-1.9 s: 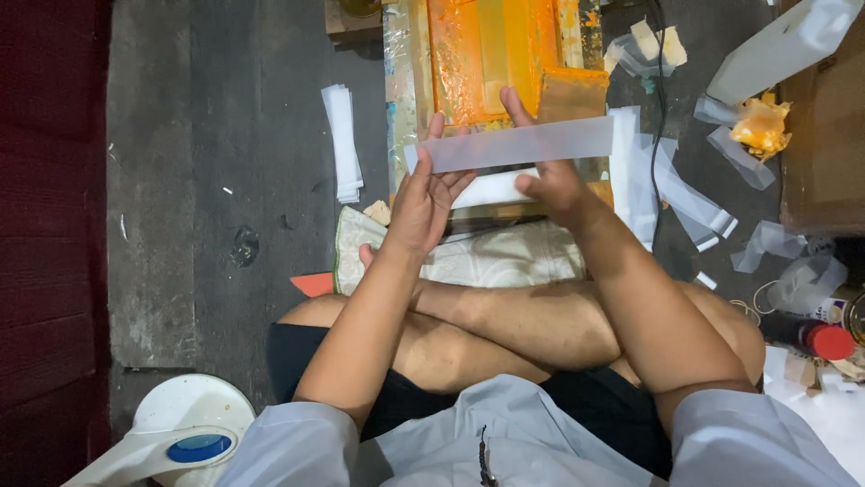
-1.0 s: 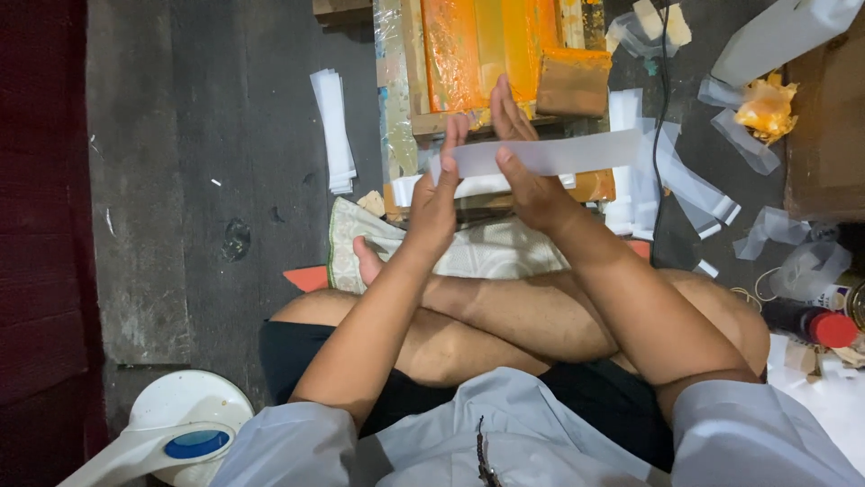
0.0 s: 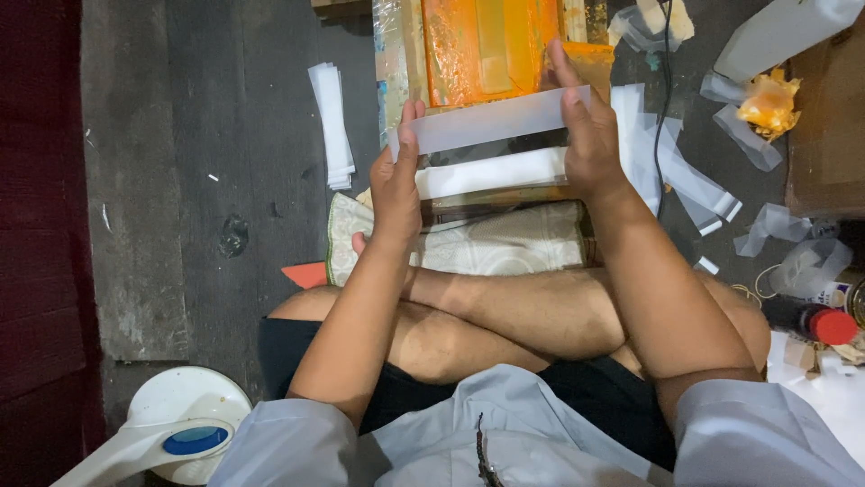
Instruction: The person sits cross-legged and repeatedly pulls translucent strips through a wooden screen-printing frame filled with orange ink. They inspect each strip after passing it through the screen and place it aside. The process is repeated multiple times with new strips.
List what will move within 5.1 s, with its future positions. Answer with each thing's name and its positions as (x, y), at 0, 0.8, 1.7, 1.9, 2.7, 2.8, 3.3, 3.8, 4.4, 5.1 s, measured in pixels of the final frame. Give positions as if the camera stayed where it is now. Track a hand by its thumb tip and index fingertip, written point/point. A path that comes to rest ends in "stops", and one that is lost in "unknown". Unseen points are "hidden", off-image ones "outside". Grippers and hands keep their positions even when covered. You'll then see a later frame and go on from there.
translucent plastic strip: (489, 122) (482, 114) (476, 112) (482, 102) (467, 105) (466, 105) (423, 149) (438, 157) (485, 110) (535, 151)
left hand: (408, 133)/(412, 106) (398, 130)/(395, 120) (388, 121)/(400, 124) (400, 126)/(395, 114) (382, 122)/(355, 110) (384, 124)/(351, 90) (461, 153)/(444, 98) (466, 149)/(474, 114) (415, 128)/(435, 112) (470, 156)/(483, 135)
right hand: (572, 92)/(559, 49) (552, 99)/(552, 93) (555, 92)/(544, 89) (547, 95)/(551, 84) (555, 92)/(554, 80) (557, 94)/(553, 86) (497, 132)/(501, 120) (487, 145)/(490, 132) (569, 90)/(576, 86) (483, 154)/(485, 89)

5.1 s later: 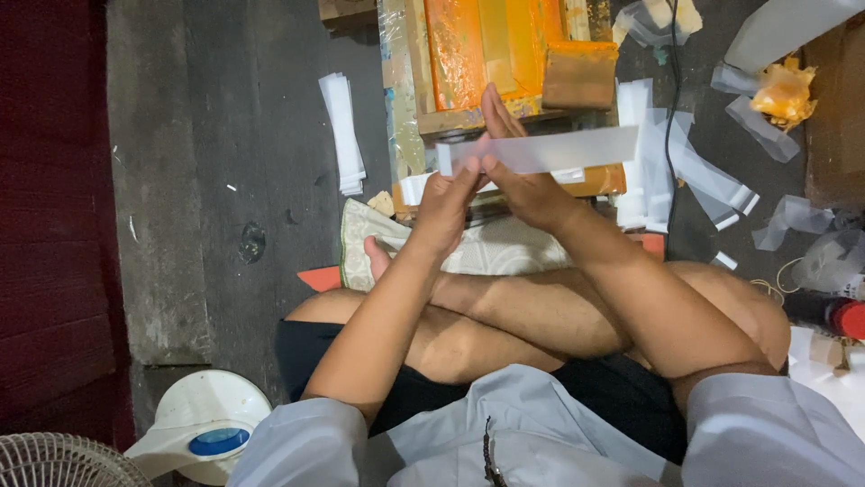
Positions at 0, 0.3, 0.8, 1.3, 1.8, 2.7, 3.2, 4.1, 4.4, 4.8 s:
translucent plastic strip: (538, 152) (545, 151) (494, 116) (491, 114) (438, 109) (454, 95) (503, 60) (502, 116) stops
wooden screen-printing frame: (496, 57) (496, 57) (496, 57) (496, 57) (482, 14) outside outside outside outside (495, 8)
wooden squeegee: (580, 76) (580, 76) (580, 76) (580, 76) (542, 86) outside outside outside (585, 20) (566, 62)
left hand: (474, 159)/(487, 137) (476, 160)/(481, 152) (428, 140)/(429, 135) (425, 146)/(423, 138) (404, 167)/(389, 144) (448, 159)/(449, 128) (510, 119)/(500, 91) (439, 109)/(412, 90) (425, 116)/(394, 80) (433, 129)/(402, 91)
right hand: (486, 156)/(487, 93) (492, 149)/(482, 99) (579, 85)/(581, 29) (570, 103)/(553, 60) (555, 123)/(538, 61) outside outside (564, 44)/outside (558, 96)/outside (556, 129)/(533, 29)

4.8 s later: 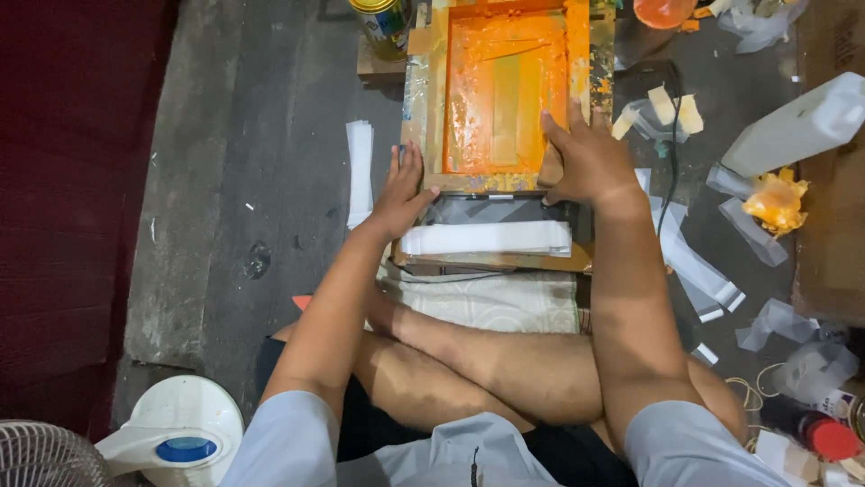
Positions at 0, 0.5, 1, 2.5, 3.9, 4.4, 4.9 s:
wooden squeegee: (554, 157) (552, 157) (533, 102) (485, 130) (484, 178) (487, 173) (483, 169)
left hand: (438, 186)/(417, 147) (452, 190)/(418, 148) (466, 185)/(423, 145) (463, 188)/(425, 148) (470, 197)/(426, 151) (467, 194)/(423, 144) (460, 179)/(421, 147)
right hand: (552, 202)/(540, 113) (556, 194)/(548, 128) (561, 120)/(533, 93) (504, 137)/(486, 133) (497, 191)/(486, 167) (489, 182)/(482, 165) (490, 182)/(488, 178)

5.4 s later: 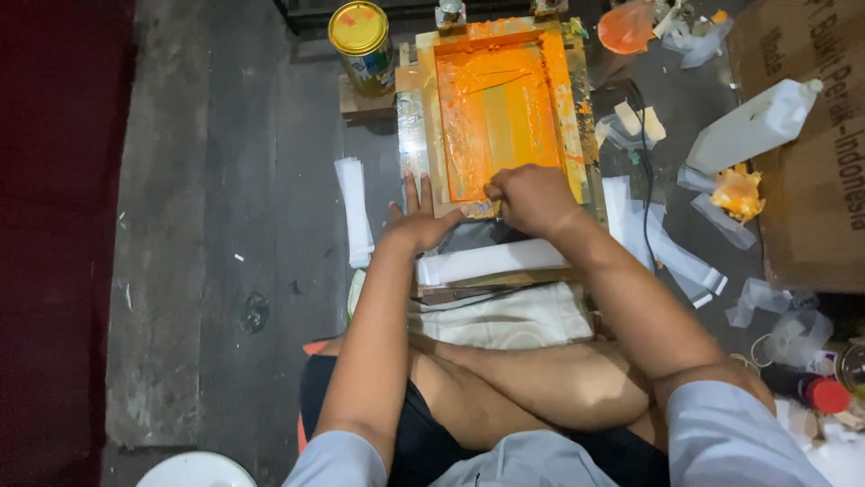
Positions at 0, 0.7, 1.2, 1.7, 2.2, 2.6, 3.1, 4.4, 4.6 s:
wooden squeegee: (496, 192) (483, 120) (502, 192) (483, 103) (483, 137) (495, 173) (478, 94) (562, 172) (560, 177)
left hand: (468, 208)/(425, 178) (465, 206)/(423, 178) (467, 209)/(424, 180) (466, 208)/(423, 180) (466, 209)/(423, 179) (466, 211)/(424, 181) (467, 208)/(424, 181) (457, 230)/(426, 178) (449, 234)/(428, 177)
right hand: (505, 200)/(496, 193) (493, 136)/(484, 122) (507, 198)/(506, 196) (490, 116)/(479, 102) (493, 158)/(482, 136) (506, 181)/(500, 183) (489, 104)/(487, 108) (568, 196)/(543, 161) (561, 200)/(544, 163)

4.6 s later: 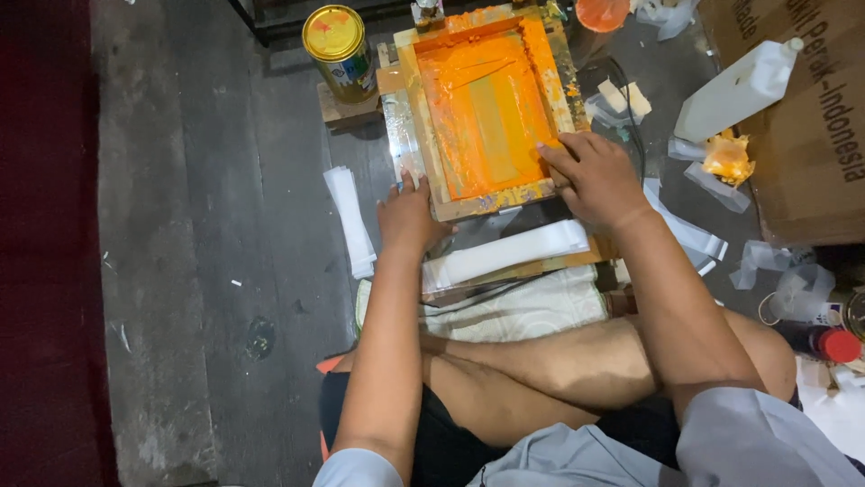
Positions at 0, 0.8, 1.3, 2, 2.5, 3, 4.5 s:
translucent plastic strip: (510, 210) (510, 210) (510, 210) (506, 182) (574, 284) (560, 387) (755, 236)
wooden screen-printing frame: (485, 115) (498, 90) (498, 52) (488, 36) (487, 46) (493, 100) (504, 117)
wooden squeegee: (558, 162) (591, 101) (588, 33) hidden hidden (581, 118) (582, 148)
left hand: (452, 233)/(423, 177) (443, 207)/(424, 180) (509, 219)/(505, 189) (483, 218)/(497, 207) (479, 202)/(495, 185) (433, 204)/(436, 204) (474, 206)/(460, 191)
right hand: (562, 185)/(540, 149) (561, 158)/(576, 120) (583, 74)/(589, 34) (589, 39)/(593, 29) (579, 58)/(624, 58) (563, 172)/(560, 122) (555, 181)/(554, 196)

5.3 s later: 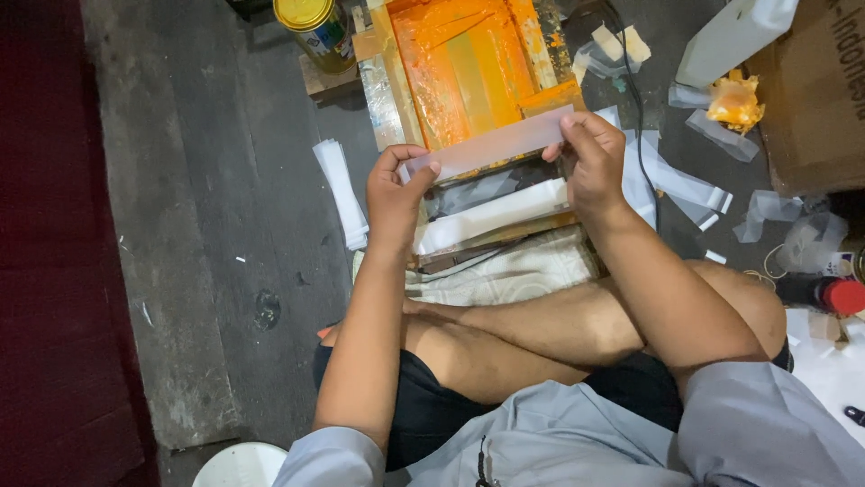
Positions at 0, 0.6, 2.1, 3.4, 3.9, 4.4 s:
translucent plastic strip: (488, 147) (462, 149) (487, 130) (481, 129) (480, 120) (485, 119)
left hand: (436, 167)/(423, 153) (462, 162)/(449, 121) (411, 136)/(429, 113) (401, 145)/(406, 141) stops
right hand: (568, 117)/(553, 126) (548, 125)/(542, 112) (570, 103)/(564, 95) (561, 106)/(554, 99) (560, 110)/(553, 103) (552, 114)/(557, 102)

